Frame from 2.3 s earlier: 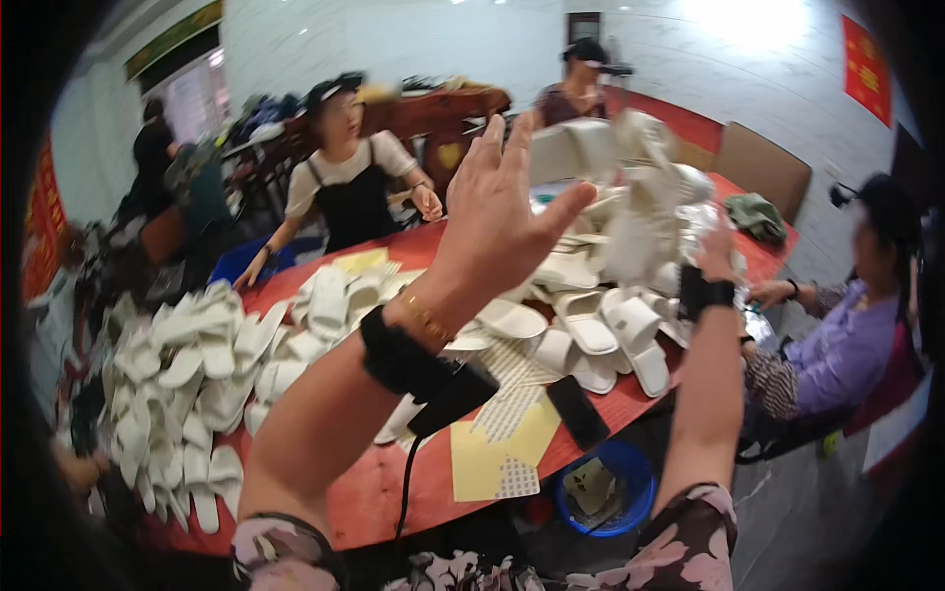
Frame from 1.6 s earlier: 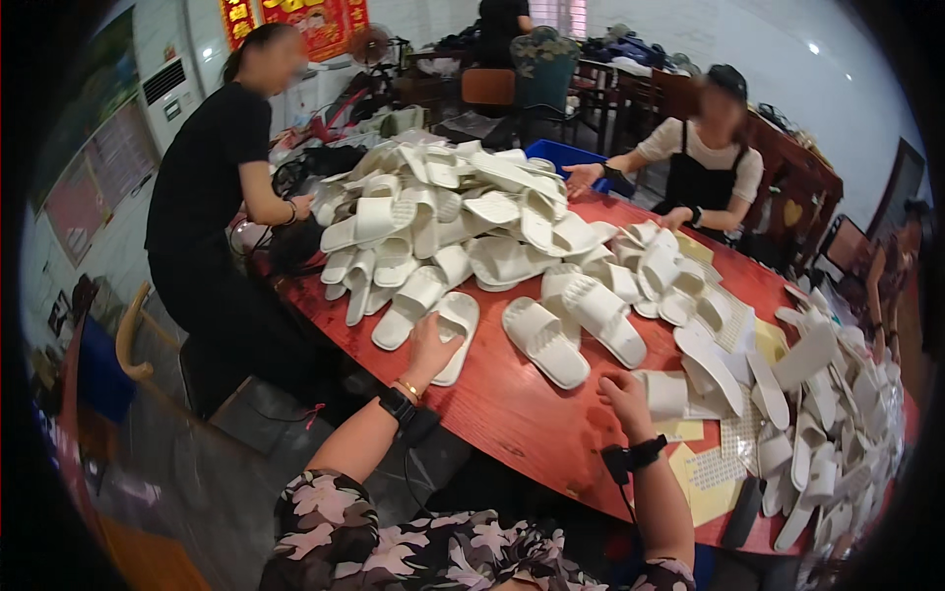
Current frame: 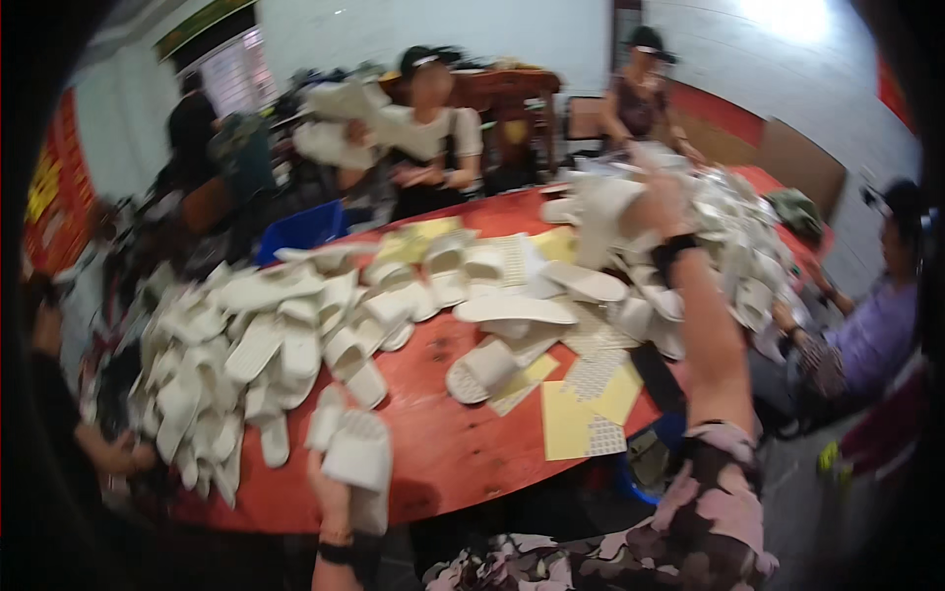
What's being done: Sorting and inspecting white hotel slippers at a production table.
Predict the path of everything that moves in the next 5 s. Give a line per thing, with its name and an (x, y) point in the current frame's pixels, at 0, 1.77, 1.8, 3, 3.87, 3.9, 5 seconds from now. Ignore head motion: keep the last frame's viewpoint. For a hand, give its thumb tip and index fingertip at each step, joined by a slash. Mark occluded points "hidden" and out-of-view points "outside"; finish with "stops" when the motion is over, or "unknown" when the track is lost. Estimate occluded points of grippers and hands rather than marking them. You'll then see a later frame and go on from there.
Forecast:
white slipper: (495, 365) (484, 352) (483, 339) (382, 318) hidden hidden hidden
bunch of white slippers: hidden (284, 337) (284, 337) (286, 353) (348, 373) (362, 367) hidden
left hand: (337, 453)/(332, 438) (366, 373)/(369, 383) (362, 374)/(366, 383) (264, 348)/(230, 354) (332, 405)/(321, 381) (342, 406)/(332, 380) (301, 419)/(277, 407)
right hand: (627, 201)/(625, 174) (490, 339)/(491, 326) (497, 324)/(496, 315) (384, 331)/(386, 336) (363, 384)/(354, 389) (378, 384)/(367, 388) (507, 338)/(502, 341)

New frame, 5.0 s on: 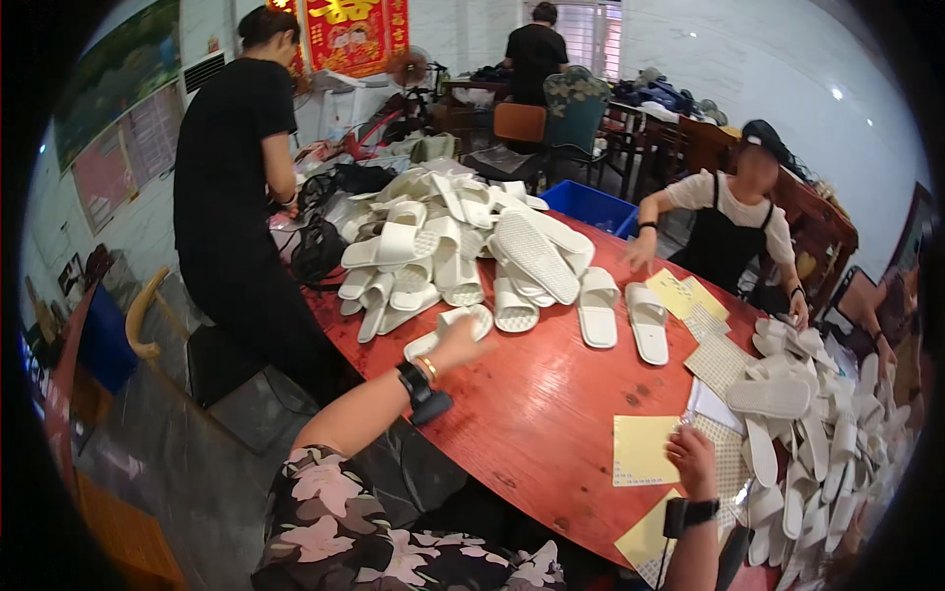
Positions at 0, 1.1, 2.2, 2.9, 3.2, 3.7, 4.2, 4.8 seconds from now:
bunch of white slippers: (402, 259) (430, 254) hidden hidden hidden hidden hidden hidden
white slipper: hidden hidden hidden (416, 323) (416, 323) (467, 336) (467, 352) (467, 352)
white slipper: hidden (451, 349) (451, 349) (451, 349) (457, 352) (494, 372) stops
left hand: (496, 343)/(484, 318) (418, 246)/(405, 255) unknown
right hand: (692, 435)/(686, 433) (469, 264)/(470, 272) (910, 382)/(912, 373) (776, 534)/(774, 529) (685, 460)/(682, 455) (574, 408)/(572, 408) (585, 418)/(582, 421) (586, 432)/(584, 431)

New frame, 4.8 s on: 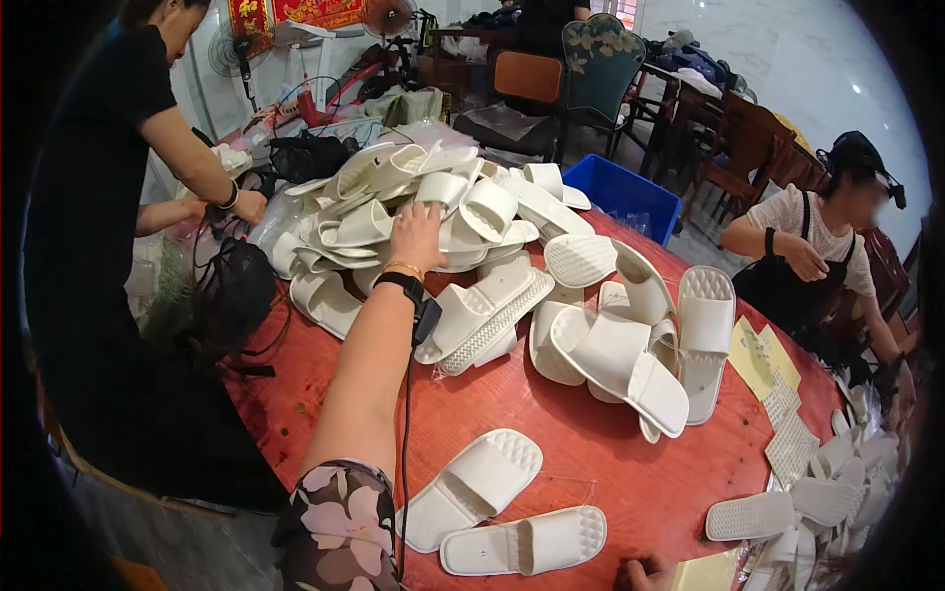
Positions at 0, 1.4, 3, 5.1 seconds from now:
bunch of white slippers: (436, 229) (558, 463) hidden hidden
left hand: (445, 273)/(436, 206) (568, 489)/(587, 442) unknown
right hand: (631, 561)/(629, 558) (594, 547)/(602, 520) unknown

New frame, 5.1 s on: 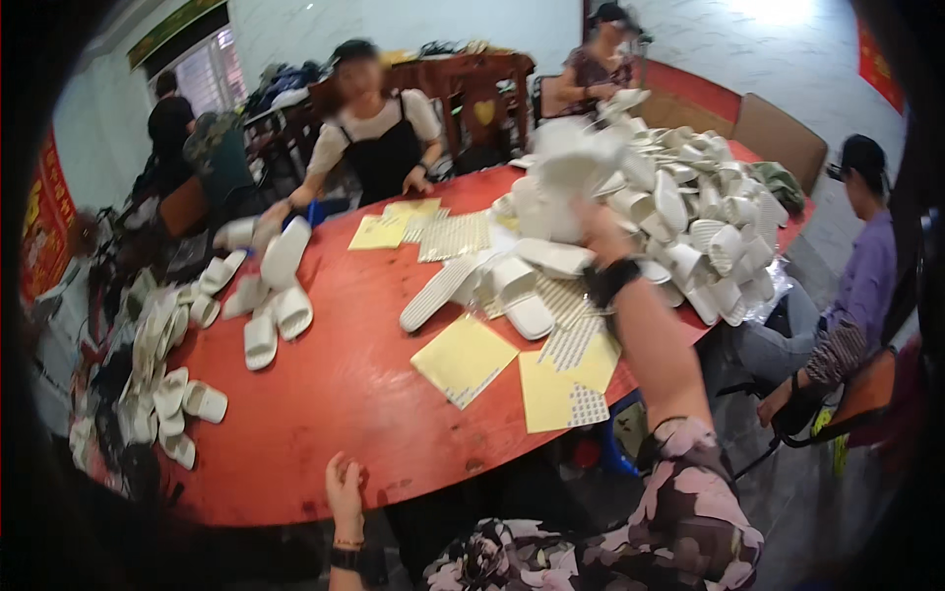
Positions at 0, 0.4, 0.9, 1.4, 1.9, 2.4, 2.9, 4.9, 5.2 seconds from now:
white slipper: (518, 295) (473, 306) (469, 254) (472, 226) hidden hidden hidden hidden hidden
bunch of white slippers: (167, 402) (167, 402) (167, 402) (167, 402) (167, 402) (81, 415) (97, 425) (364, 429) (376, 433)
left hand: (333, 484)/(323, 472) (335, 482)/(327, 473) (333, 488)/(326, 479) (328, 490)/(319, 481) (205, 456)/(193, 453) (168, 438)/(138, 451) (175, 459)/(177, 462) (350, 453)/(356, 445) (374, 437)/(380, 432)
right hand: (523, 232)/(524, 224) (487, 317)/(508, 308) (479, 268)/(478, 274) (507, 202)/(502, 210) (436, 424)/(439, 426) (451, 414)/(456, 414) (438, 412)/(447, 416) (417, 392)/(382, 410) (413, 416)/(402, 409)

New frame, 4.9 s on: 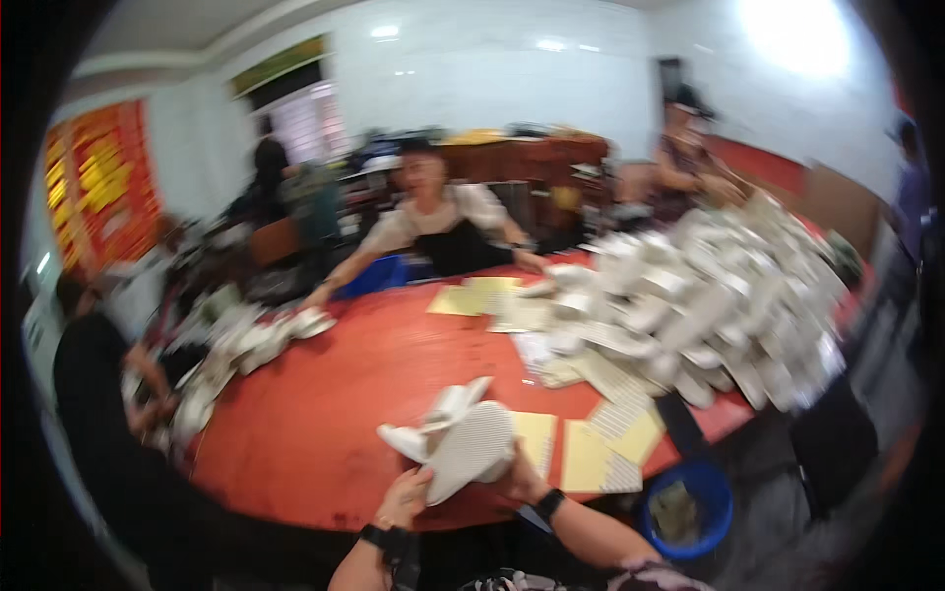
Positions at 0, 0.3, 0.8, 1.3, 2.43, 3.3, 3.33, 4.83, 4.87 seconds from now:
bunch of white slippers: (458, 440) (478, 436) (465, 428) (622, 272) hidden hidden hidden hidden hidden
white slipper: hidden hidden hidden hidden (637, 319) (416, 448) (411, 446) (437, 459) (440, 458)
white slipper: hidden hidden hidden hidden hidden (462, 465) (462, 465) (486, 456) (487, 456)
left hand: (432, 469)/(440, 465) (461, 460)/(467, 459) (470, 480)/(476, 481) (400, 494)/(401, 487) (420, 489)/(414, 479) (386, 486)/(376, 473) (384, 487)/(373, 473) (481, 503)/(467, 473) (485, 503)/(470, 473)
right hand: (514, 434)/(476, 441) (503, 453)/(495, 445) (481, 451)/(480, 436) (653, 267)/(643, 263) (662, 323)/(662, 321) (488, 374)/(491, 364) (495, 391)/(498, 381) (498, 497)/(500, 468) (502, 497)/(503, 467)

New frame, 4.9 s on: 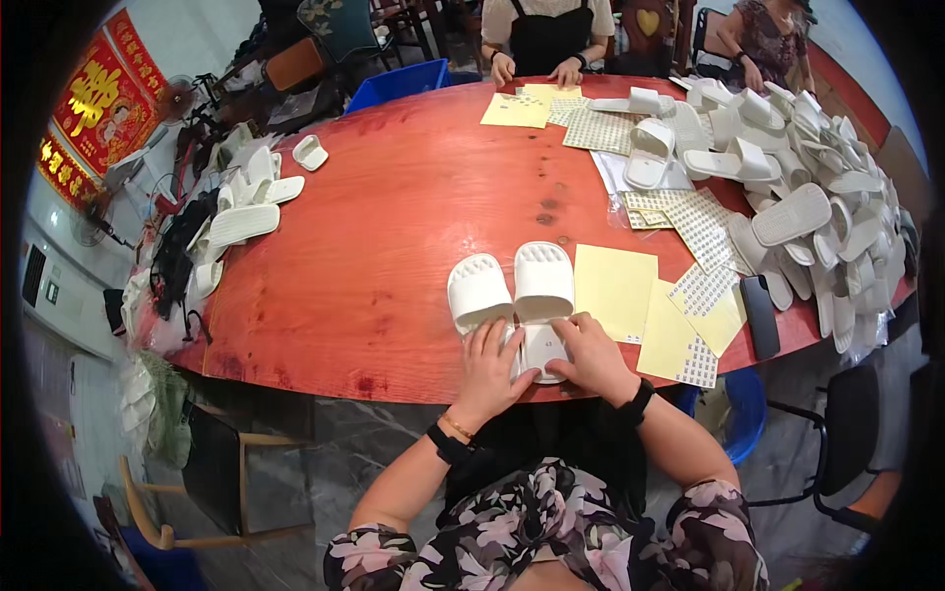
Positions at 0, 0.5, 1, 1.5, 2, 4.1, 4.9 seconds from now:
yellow sticker sheet: (676, 341) (676, 341) (679, 339) (670, 299) (670, 299) (620, 290) (614, 289)
left hand: (532, 370)/(519, 329) (544, 373)/(537, 331) stops
right hand: (553, 364)/(558, 324) (553, 366)/(567, 323) (614, 342)/(628, 307) (700, 270)/(693, 265) (765, 282)/(751, 298) (642, 257)/(641, 248) (643, 257)/(641, 248)

